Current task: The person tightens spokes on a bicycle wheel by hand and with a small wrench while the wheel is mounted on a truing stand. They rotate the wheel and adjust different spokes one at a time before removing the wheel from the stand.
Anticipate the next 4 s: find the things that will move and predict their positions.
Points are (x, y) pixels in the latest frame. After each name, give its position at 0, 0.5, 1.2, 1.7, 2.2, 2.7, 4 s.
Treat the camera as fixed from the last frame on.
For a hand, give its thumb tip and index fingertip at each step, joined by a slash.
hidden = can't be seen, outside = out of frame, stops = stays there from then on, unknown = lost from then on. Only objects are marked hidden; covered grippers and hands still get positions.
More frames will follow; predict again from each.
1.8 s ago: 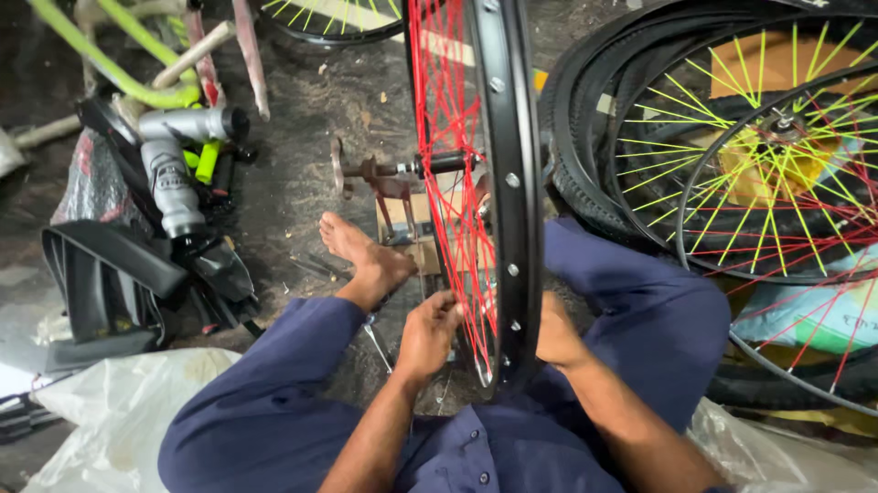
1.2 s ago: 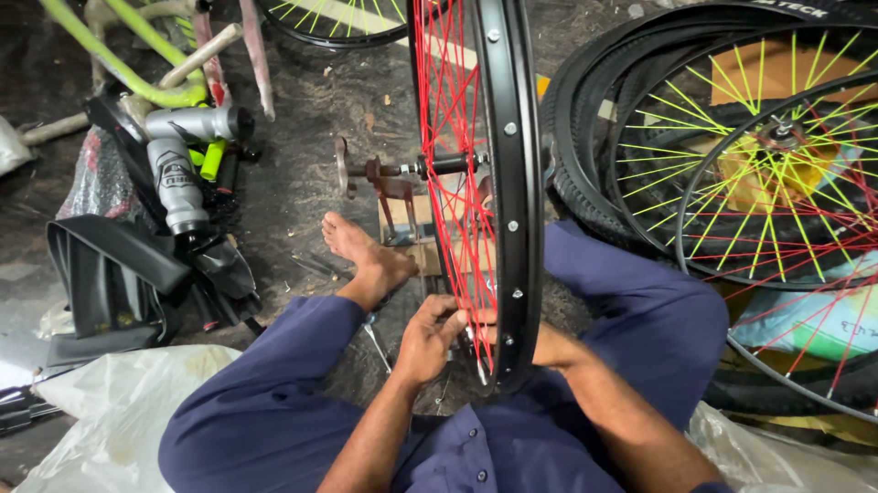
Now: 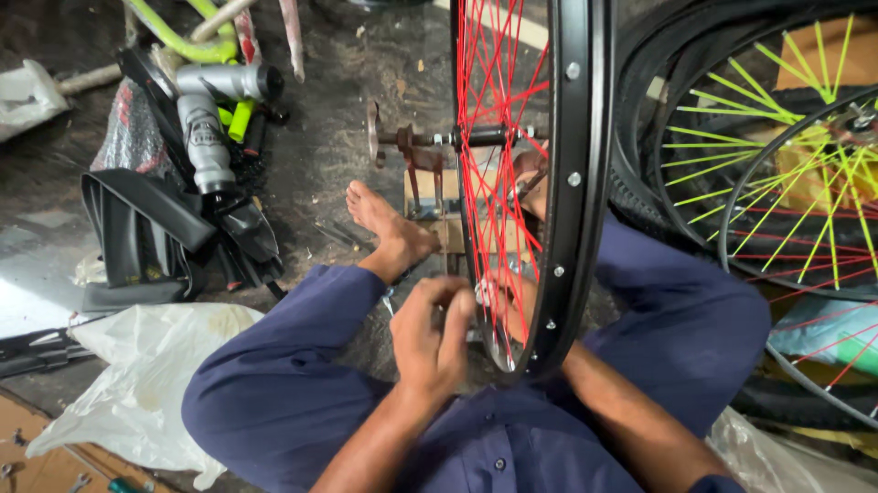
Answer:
black bicycle wheel with red spokes: (528, 162) (555, 185) (560, 191) (589, 201) (567, 186) (562, 187) (556, 166)
small round metal spoke wrench: (484, 292) (530, 275) (528, 274) (532, 274) (536, 273) (531, 272) hidden
left hand: (466, 297)/(463, 286) (473, 353)/(473, 327) (477, 371)/(482, 337) (518, 213)/(499, 174) (430, 286)/(428, 290) (433, 286)/(425, 302) (403, 133)/(366, 103)
right hand: (483, 297)/(479, 289) (537, 273)/(540, 260) (531, 275)/(535, 262) (533, 274)/(535, 262) (538, 273)/(542, 260) (533, 271)/(539, 260) (554, 168)/(551, 166)

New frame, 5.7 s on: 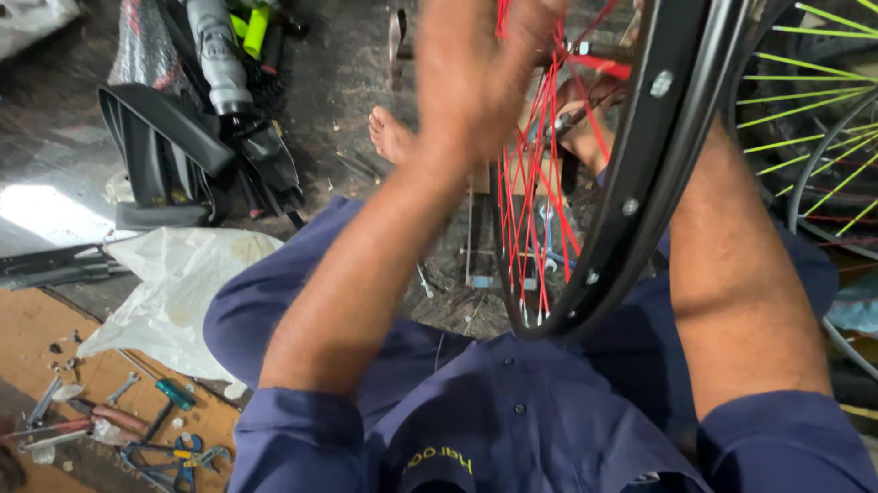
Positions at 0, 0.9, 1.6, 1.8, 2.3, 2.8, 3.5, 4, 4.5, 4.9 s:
black bicycle wheel with red spokes: (610, 137) (598, 135) (604, 139) (604, 139) (611, 143) (611, 143) (613, 142) (622, 117) (648, 106) (653, 103)
small round metal spoke wrench: hidden (589, 194) (545, 251) (545, 248) (544, 255) (543, 257) (543, 255) (543, 241) (533, 242) (535, 255)
left hand: (541, 20)/outside (463, 287)/(464, 284) (507, 345)/(494, 324) (509, 345)/(495, 320) (506, 332)/(506, 305) (508, 333)/(507, 305) (520, 344)/(513, 316) (485, 228)/(482, 216) (518, 228)/(519, 218) (526, 251)/(530, 235)
right hand: (593, 128)/(594, 129) (583, 205)/(581, 205) (541, 254)/(533, 257) (548, 255)/(539, 252) (545, 255)/(536, 263) (544, 254)/(533, 256) (546, 252)/(539, 257) (546, 250)/(544, 236) (532, 264)/(528, 238) (537, 274)/(537, 249)

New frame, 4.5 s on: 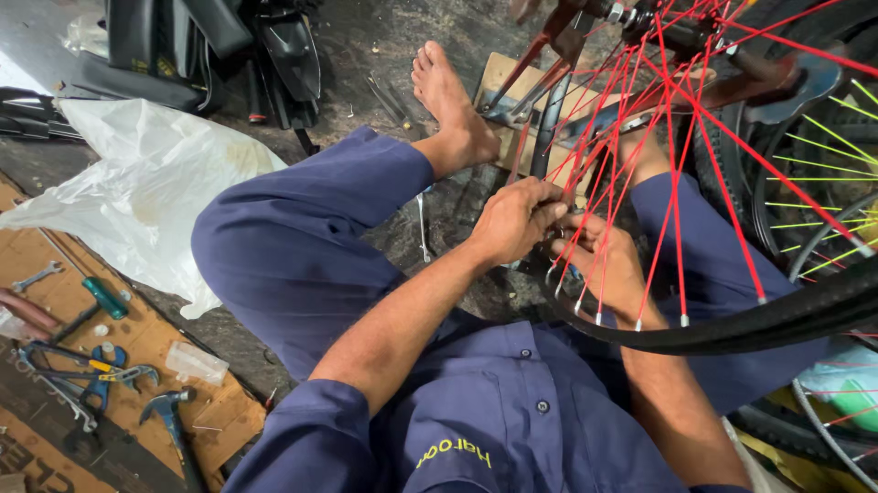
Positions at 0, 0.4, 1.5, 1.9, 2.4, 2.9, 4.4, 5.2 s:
black bicycle wheel with red spokes: (686, 123) (692, 122) (685, 119) (679, 125) (684, 120) (683, 123) (646, 149) (657, 150)
small round metal spoke wrench: (562, 227) (564, 240) (557, 250) (551, 243) (576, 243) (555, 249) (596, 230) (586, 235)
left hand: (559, 208)/(560, 199) (562, 234)/(565, 219) (584, 275)/(552, 240) (559, 232)/(542, 233) (571, 224)/(565, 215) (558, 229)/(557, 212) (530, 307)/(549, 274) (541, 335)/(558, 304)
right hand: (555, 248)/(557, 222) (558, 260)/(563, 235) (554, 284)/(570, 294) (550, 250)/(557, 226) (579, 244)/(577, 221) (563, 259)/(565, 233) (594, 224)/(599, 220) (587, 231)/(593, 222)

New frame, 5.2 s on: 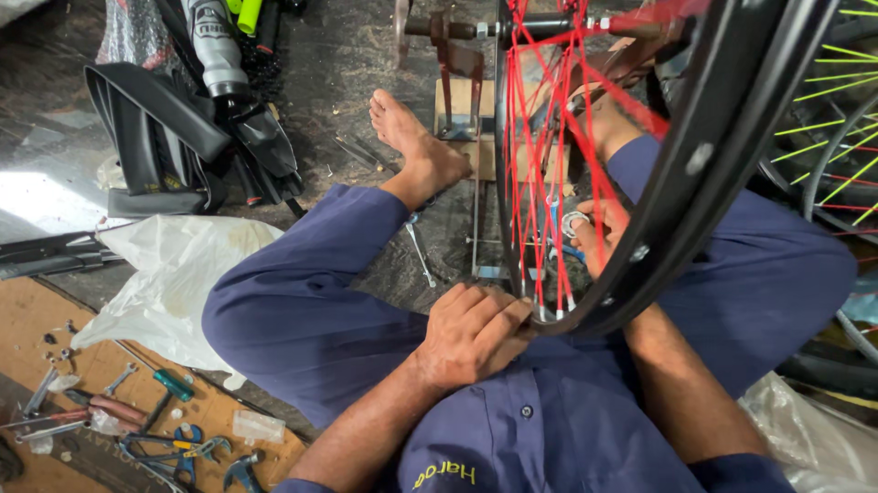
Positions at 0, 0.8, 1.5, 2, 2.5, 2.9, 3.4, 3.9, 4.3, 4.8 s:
black bicycle wheel with red spokes: (624, 123) (619, 110) (622, 106) (630, 106) (622, 103) (621, 105) (624, 105) (625, 102) (623, 103) (612, 103)
small round metal spoke wrench: (575, 225) (545, 234) (541, 251) (541, 249) (550, 254) (547, 261) (543, 260) (562, 239) (548, 247) (551, 255)
left hand: (526, 337)/(527, 304) (527, 220)/(526, 203) (535, 269)/(541, 244) (541, 255)/(536, 234) (544, 218)/(516, 155) (544, 219)/(518, 158) (541, 220)/(516, 161) (547, 229)/(521, 167) (546, 234)/(520, 174) (552, 243)/(523, 176)
right hand: (575, 221)/(580, 210) (550, 253)/(543, 233) (557, 259)/(558, 244) (542, 271)/(540, 241) (562, 266)/(551, 239) (558, 267)/(542, 245) (530, 272)/(542, 258) (558, 239)/(552, 219) (549, 253)/(541, 232) (546, 268)/(544, 251)

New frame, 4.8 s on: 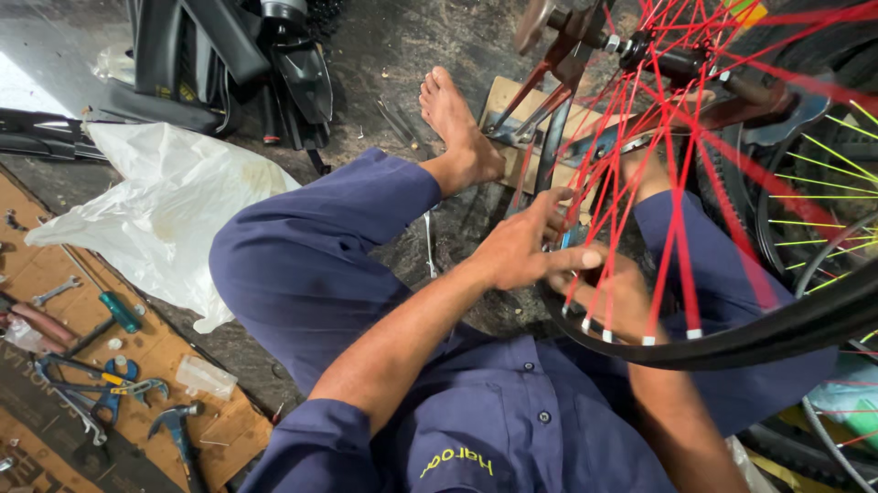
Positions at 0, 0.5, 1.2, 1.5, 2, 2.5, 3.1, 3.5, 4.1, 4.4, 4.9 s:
black bicycle wheel with red spokes: (686, 144) (679, 149) (679, 144) (687, 153) (650, 105) (767, 115) (693, 163) (694, 165) (681, 154) (678, 143) (687, 144)
small round metal spoke wrench: (566, 273) (568, 282) (559, 256) (564, 260) (555, 252) (554, 243) (591, 251) (590, 247) (567, 260) (561, 256) (559, 261)
left hand: (593, 262)/(568, 190) (597, 266)/(569, 198) (564, 226)/(564, 217) (560, 235)/(563, 220) (549, 268)/(540, 246) (659, 385)/(651, 320) (528, 323)/(544, 294) (528, 322)/(546, 290) (557, 247)/(548, 230) (566, 236)/(561, 226) (567, 238)/(561, 232)
right hand: (564, 284)/(564, 267) (566, 296)/(564, 269) (559, 265)/(556, 243) (556, 266)/(555, 253) (546, 247)/(538, 236) (566, 234)/(564, 230) (598, 246)/(602, 239) (596, 245)/(599, 238) (575, 262)/(574, 245) (569, 278)/(572, 252) (562, 269)/(568, 256)

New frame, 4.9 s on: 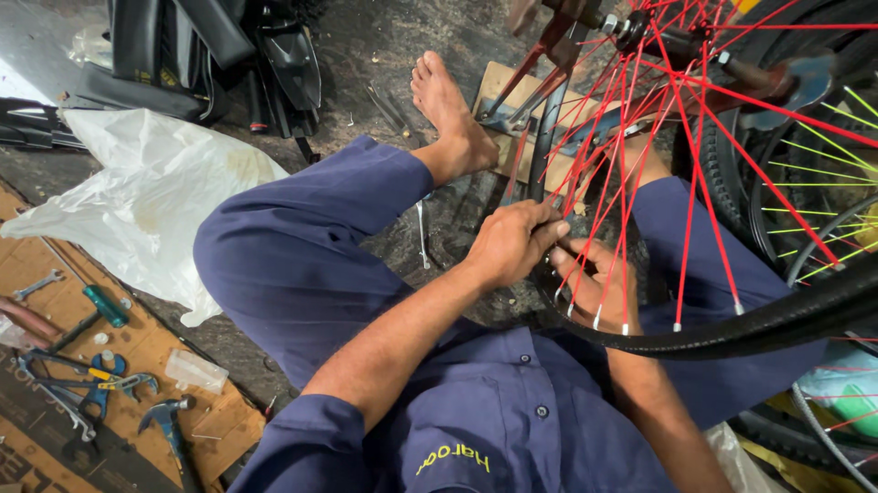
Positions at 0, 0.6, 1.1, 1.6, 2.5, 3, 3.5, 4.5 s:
black bicycle wheel with red spokes: (686, 130) (684, 128) (692, 127) (696, 137) (690, 141) (683, 128) (693, 139) (703, 136)
small round metal spoke wrench: (556, 252) (572, 276) (590, 304) (554, 245) (569, 272) (576, 273) (580, 288) (587, 249)
left hand: (563, 229)/(557, 222) (579, 261)/(554, 239) (575, 300)/(607, 292) (566, 254)/(566, 236) (559, 280)/(577, 260) (568, 285)/(587, 268) (572, 296)/(591, 281) (569, 212)/(566, 207)
right hand: (559, 259)/(565, 246) (554, 296)/(554, 275) (591, 317)/(602, 324) (588, 312)/(598, 315) (595, 320)/(611, 324) (603, 321)/(617, 323) (625, 326)/(633, 326) (589, 253)/(585, 227)

